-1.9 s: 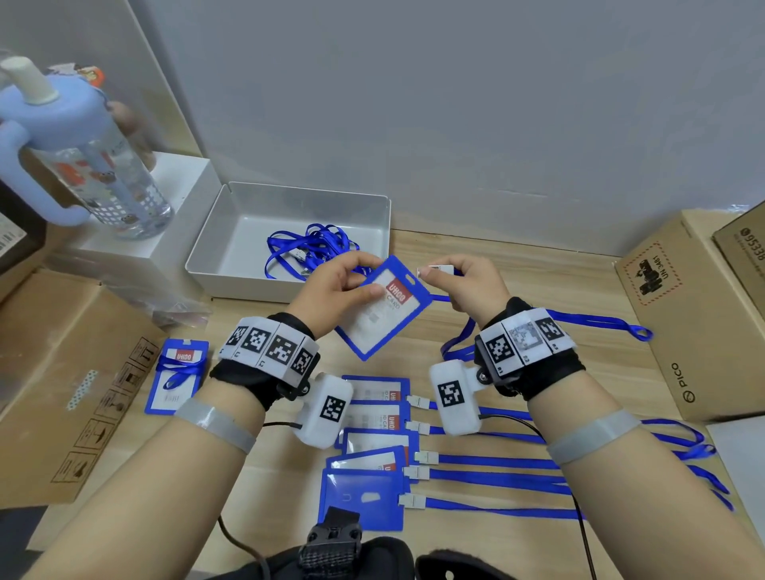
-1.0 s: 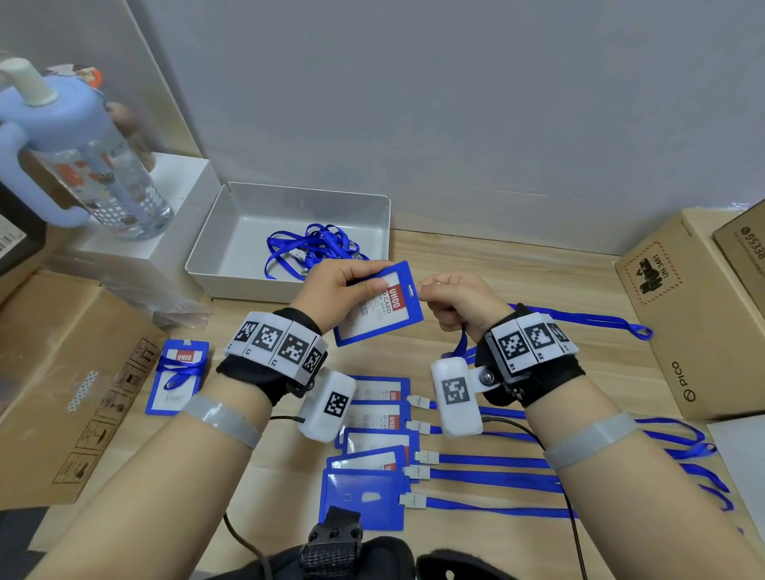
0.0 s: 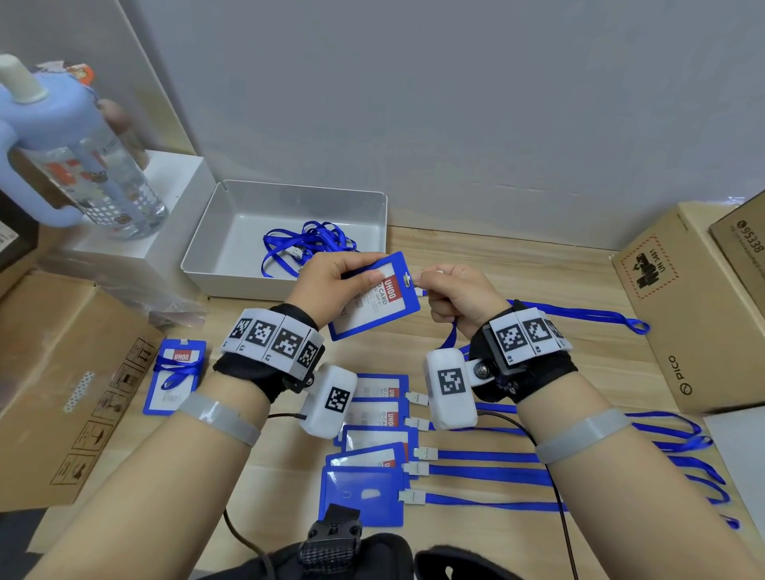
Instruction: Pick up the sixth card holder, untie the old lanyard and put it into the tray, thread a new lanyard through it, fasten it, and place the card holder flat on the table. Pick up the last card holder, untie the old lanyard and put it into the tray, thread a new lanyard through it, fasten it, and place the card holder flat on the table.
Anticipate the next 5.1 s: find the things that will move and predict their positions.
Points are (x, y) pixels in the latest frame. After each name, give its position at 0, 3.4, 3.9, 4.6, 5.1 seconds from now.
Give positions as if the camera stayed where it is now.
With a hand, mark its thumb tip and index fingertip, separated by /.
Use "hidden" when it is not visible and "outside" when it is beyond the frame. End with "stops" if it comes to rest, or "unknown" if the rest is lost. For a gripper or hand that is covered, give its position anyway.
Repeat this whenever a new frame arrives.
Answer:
blue card holder: (375, 297) (383, 367) (392, 370) stops
blue lanyard with white clip: (451, 338) (537, 381) (561, 383) stops
blue card holder: (174, 377) (174, 377) (174, 377) (200, 378) (274, 348)
old blue lanyard: (178, 370) (178, 370) (178, 370) (202, 371) (282, 330)
left hand: (379, 271)/(386, 244) (359, 368)/(346, 357) (330, 358)/(328, 341) (199, 386)/(182, 370) (277, 334)/(278, 327)
right hand: (410, 276)/(415, 284) (658, 386)/(666, 391) (568, 357)/(563, 335) (223, 370)/(228, 356) (300, 329)/(296, 321)

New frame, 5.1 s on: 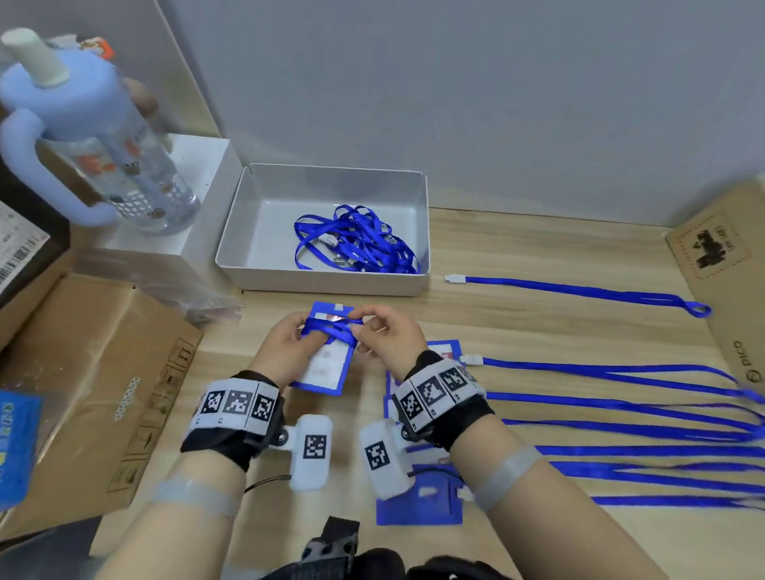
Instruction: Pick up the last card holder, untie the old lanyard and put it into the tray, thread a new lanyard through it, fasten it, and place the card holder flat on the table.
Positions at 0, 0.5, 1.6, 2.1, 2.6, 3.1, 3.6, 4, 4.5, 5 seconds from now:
blue card holder: (325, 348) (429, 358) (456, 362) (454, 358) (450, 362) (457, 355) (451, 347) (451, 345) (446, 340) (442, 330)
old blue lanyard: (331, 328) (471, 299) (495, 299) (470, 304) (512, 258) (470, 299) (467, 301) (472, 301) (483, 292) (480, 279)
left hand: (325, 331)/(326, 324) (431, 327)/(421, 349) (460, 324)/(479, 288) (461, 317)/(475, 284) (451, 319)/(464, 279) (457, 317)/(476, 261) (450, 311)/(467, 257) (449, 308)/(471, 258) (447, 305)/(471, 257) (444, 306)/(465, 255)
right hand: (352, 327)/(348, 318) (531, 272)/(524, 276) (466, 305)/(503, 298) (455, 305)/(460, 280) (498, 264)/(496, 259) (458, 295)/(453, 278) (460, 293)/(450, 273) (464, 295)/(453, 271) (457, 287)/(483, 296) (440, 295)/(444, 288)

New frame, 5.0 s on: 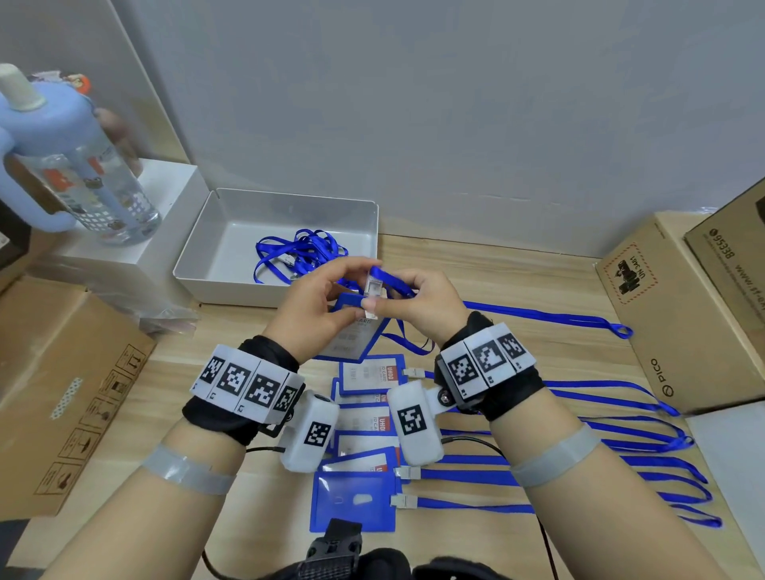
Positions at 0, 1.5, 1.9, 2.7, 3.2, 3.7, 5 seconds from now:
blue card holder: (356, 328) (329, 296) (340, 303) (371, 304) (373, 313) (379, 312) (376, 298)
blue lanyard with white clip: (520, 313) (518, 315) (523, 323) (461, 331) (457, 338) (443, 349) (436, 344)
left hand: (366, 310)/(377, 263) (322, 282)/(327, 277) (332, 283)/(336, 273) (388, 269)/(389, 271) (393, 275)/(391, 280) (395, 279)/(388, 292) (383, 272)/(390, 255)
right hand: (360, 299)/(365, 294) (420, 308)/(411, 293) (412, 294)/(423, 313) (406, 270)/(402, 281) (402, 271)/(397, 288) (399, 277)/(398, 291) (412, 280)/(408, 283)

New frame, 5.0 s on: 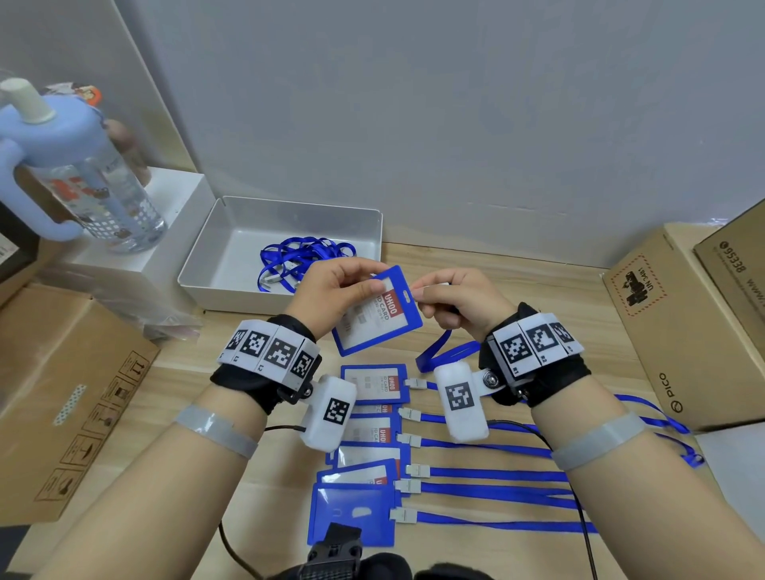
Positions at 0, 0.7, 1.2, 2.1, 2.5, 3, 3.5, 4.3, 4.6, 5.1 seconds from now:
blue card holder: (377, 310) (378, 308) (370, 308) (354, 288) (338, 323) (357, 336) (371, 351) (379, 362) (378, 362) (367, 361)
blue lanyard with white clip: (438, 355) (432, 358) (431, 358) (504, 302) (513, 339) (538, 343) (538, 367) (534, 374) (541, 376) (533, 378)
left hand: (383, 283)/(391, 267) (387, 280)/(394, 264) (384, 281)/(392, 263) (328, 297)/(332, 294) (317, 330)/(324, 332) (338, 341)/(337, 342) (348, 355)/(351, 352) (360, 361)/(353, 369) (358, 362)/(351, 371) (346, 363)/(346, 377)
right hand: (413, 292)/(409, 296) (409, 284)/(410, 289) (397, 287)/(408, 304) (537, 312)/(522, 298) (628, 356)/(624, 345) (657, 352)/(675, 346) (652, 370)/(641, 364) (627, 395)/(646, 370) (629, 403)/(657, 374) (626, 407)/(644, 386)

